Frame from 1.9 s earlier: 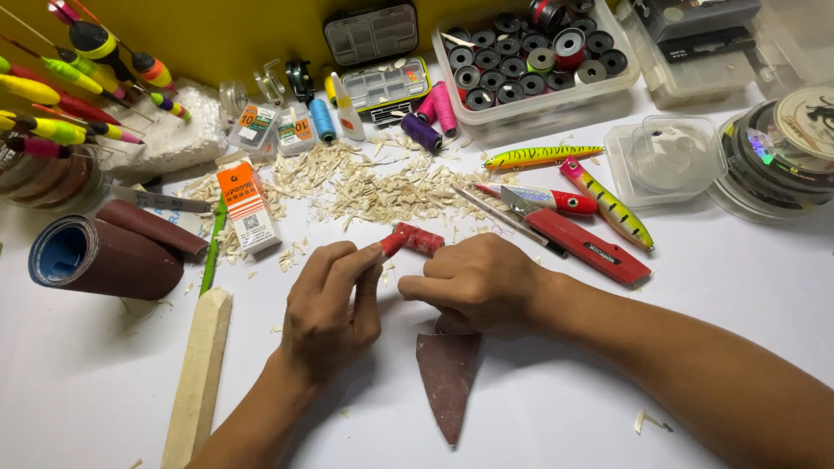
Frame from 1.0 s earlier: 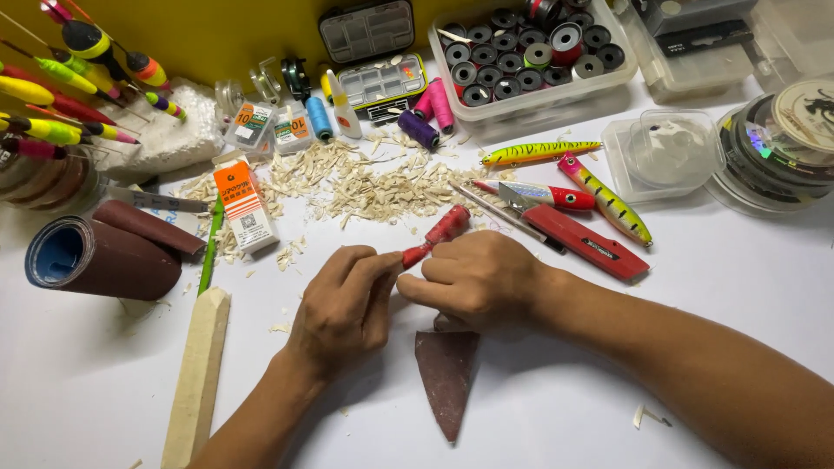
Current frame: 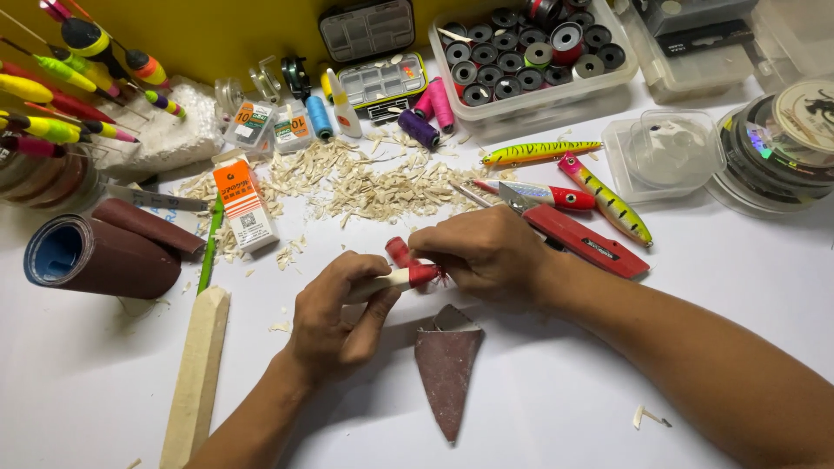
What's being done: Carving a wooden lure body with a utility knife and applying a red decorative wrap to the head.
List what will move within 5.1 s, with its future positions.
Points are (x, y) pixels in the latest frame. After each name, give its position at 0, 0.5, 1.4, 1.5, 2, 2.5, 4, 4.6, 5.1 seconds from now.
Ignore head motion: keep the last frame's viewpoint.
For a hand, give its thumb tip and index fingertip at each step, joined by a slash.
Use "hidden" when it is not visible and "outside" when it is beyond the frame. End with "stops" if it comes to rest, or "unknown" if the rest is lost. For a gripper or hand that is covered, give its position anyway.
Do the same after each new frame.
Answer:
wooden lure body with red-wrapped head: (397, 278) (387, 263) (391, 278) (396, 279) (376, 257) (388, 276) (392, 278) (381, 264) (384, 269)
red thread spool: (400, 251) (415, 250) (436, 286) (439, 286) hidden hidden (435, 213) (461, 221) (472, 208)
left hand: (393, 283)/(384, 271) (388, 268)/(377, 256) (402, 279)/(395, 265) (402, 283)/(393, 269) (374, 262)/(356, 251) (385, 282)/(373, 271) (392, 283)/(366, 270) (384, 268)/(361, 266) (370, 274)/(349, 268)
right hand: (422, 251)/(404, 255) (420, 281)/(393, 272) (419, 275)/(402, 262) (419, 268)/(406, 261) (414, 284)/(398, 283) (425, 257)/(412, 256) (424, 250)/(405, 253) (421, 280)/(394, 277) (420, 242)/(413, 251)

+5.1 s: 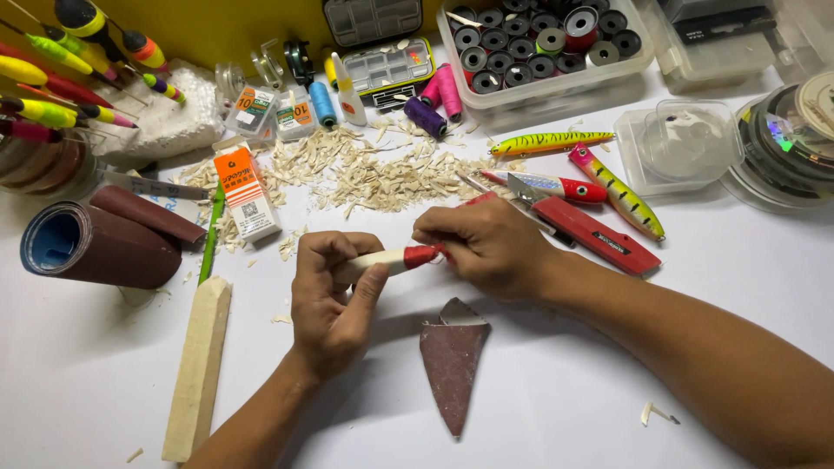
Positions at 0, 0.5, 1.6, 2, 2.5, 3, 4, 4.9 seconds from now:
wooden lure body with red-wrapped head: (388, 262) (388, 259) (396, 276) (394, 278) (388, 263) (405, 276) (403, 278) (409, 283)
red thread spool: (480, 201) (449, 213) (401, 231) (401, 230) (418, 244) (415, 261) hidden hidden
left hand: (375, 267)/(352, 260) (394, 265)/(372, 261) (394, 278)/(371, 280) (375, 285)/(348, 287) (388, 268)/(367, 284) (401, 283)/(384, 293) (389, 281)/(376, 306) (393, 261)/(406, 268)
right hand: (426, 234)/(418, 244) (429, 269)/(398, 264) (421, 250)/(403, 254) (414, 252)/(403, 268) (418, 273)/(395, 274) (418, 233)/(404, 248) (408, 252)/(398, 278) (414, 256)/(412, 285)

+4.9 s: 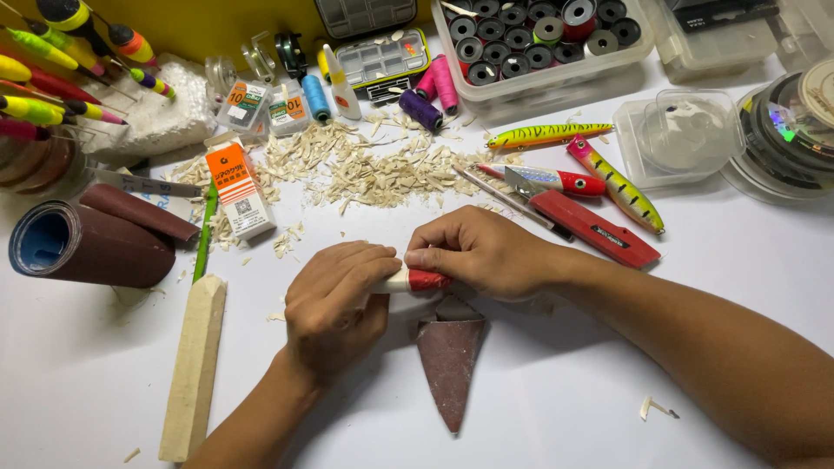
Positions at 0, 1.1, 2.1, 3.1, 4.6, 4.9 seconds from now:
wooden lure body with red-wrapped head: (405, 280) (404, 279) (373, 243) (383, 257) (392, 261) (392, 261)
left hand: (389, 259)/(402, 266) (410, 285)/(403, 280) (357, 234)/(373, 272) (401, 270)/(401, 249) (394, 262)/(398, 243) (395, 263)/(399, 244)
right hand: (411, 253)/(409, 282) (409, 236)/(407, 262) (408, 262)/(396, 263) (407, 263)/(392, 260) (431, 224)/(436, 157) (426, 232)/(423, 163)

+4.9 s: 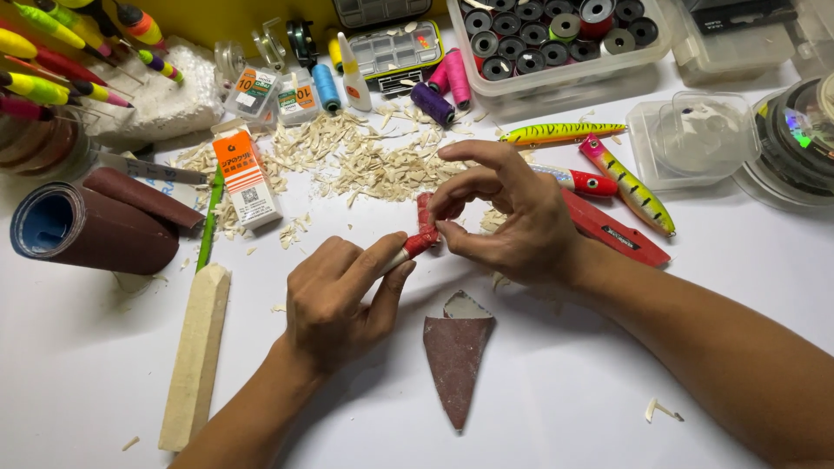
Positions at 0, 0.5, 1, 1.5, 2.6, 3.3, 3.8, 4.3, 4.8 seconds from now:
wooden lure body with red-wrapped head: (401, 254) (399, 253) (391, 252) (391, 256) (388, 247) (378, 247) stops
left hand: (404, 256)/(410, 237) (404, 256)/(407, 236) (398, 255)/(399, 233) (401, 259)/(399, 238) (396, 254)/(396, 237) (391, 246)/(396, 234) (389, 250)/(394, 241) stops
right hand: (436, 226)/(438, 156) (439, 227)/(433, 151) (440, 222)/(434, 156) (444, 223)/(441, 146) (434, 232)/(431, 169) (442, 211)/(441, 177) (432, 226)/(420, 198) (435, 224)/(422, 205) (452, 204)/(450, 178)

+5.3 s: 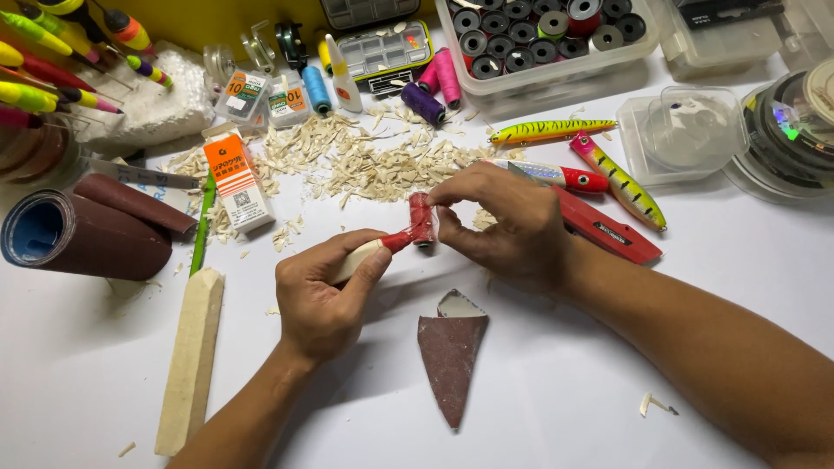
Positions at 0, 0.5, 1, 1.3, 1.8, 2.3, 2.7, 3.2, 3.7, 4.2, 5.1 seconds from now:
wooden lure body with red-wrapped head: (370, 250) (371, 251) (372, 253) (369, 251) (363, 251) (361, 239) (366, 239) (395, 253) (407, 261) (400, 262) (399, 270)
red thread spool: (421, 218) (421, 218) (421, 218) (421, 218) (421, 218) (421, 218) (421, 218) (406, 217) (399, 223) (429, 203) (436, 190)
left hand: (384, 249)/(390, 243) (383, 251)/(389, 245) (386, 251)/(390, 243) (381, 250)/(387, 242) (369, 250)/(378, 237) (360, 235)/(378, 215) (364, 244)/(366, 223) (383, 254)/(406, 236) (377, 270)/(406, 252) (381, 261)/(410, 249) (375, 267)/(402, 255)
right hand: (432, 214)/(422, 202) (426, 225)/(417, 206) (418, 242)/(403, 226) (425, 230)/(413, 216) (435, 196)/(422, 181) (393, 260)/(378, 237) (396, 262)/(379, 256) (414, 236)/(400, 233) (406, 238)/(398, 242) (413, 242)/(395, 242) (416, 233)/(408, 230)

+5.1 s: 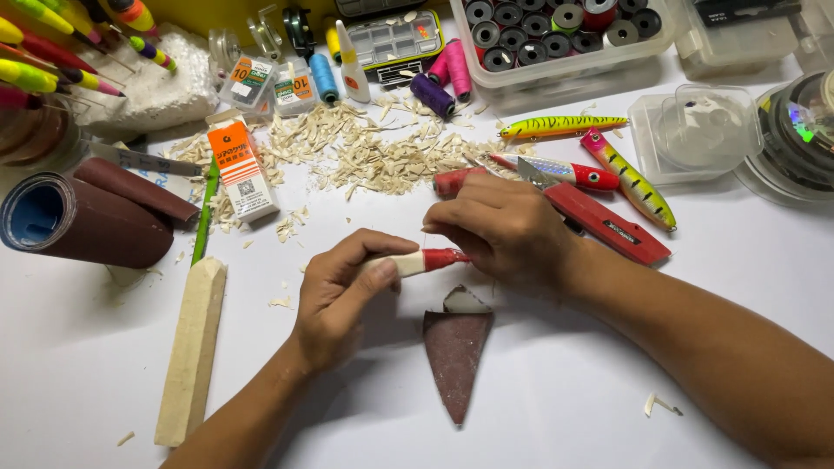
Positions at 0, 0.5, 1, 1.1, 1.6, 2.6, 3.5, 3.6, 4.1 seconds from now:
wooden lure body with red-wrapped head: (410, 263) (390, 233) (393, 236) (385, 226) (402, 247) (388, 228) (415, 252) (412, 255) (400, 232)
red thread spool: (457, 181) (470, 191) (411, 195) (414, 190) (418, 217) (420, 266) (416, 207) (417, 201) (442, 200)
left hand: (386, 259)/(414, 248) (374, 237)/(391, 220) (375, 242)/(398, 224) (369, 232)/(385, 213) (382, 247)/(401, 231) (371, 234)/(389, 212) (397, 245)/(415, 229) (396, 252)/(418, 239) (387, 242)/(400, 219)
right hand: (429, 225)/(420, 223) (418, 251)/(404, 251) (420, 235)/(412, 238) (411, 248)/(406, 252) (428, 218)/(418, 221) (419, 256)/(409, 259) (421, 245)/(401, 245) (428, 227)/(410, 229) (416, 247)/(403, 246)

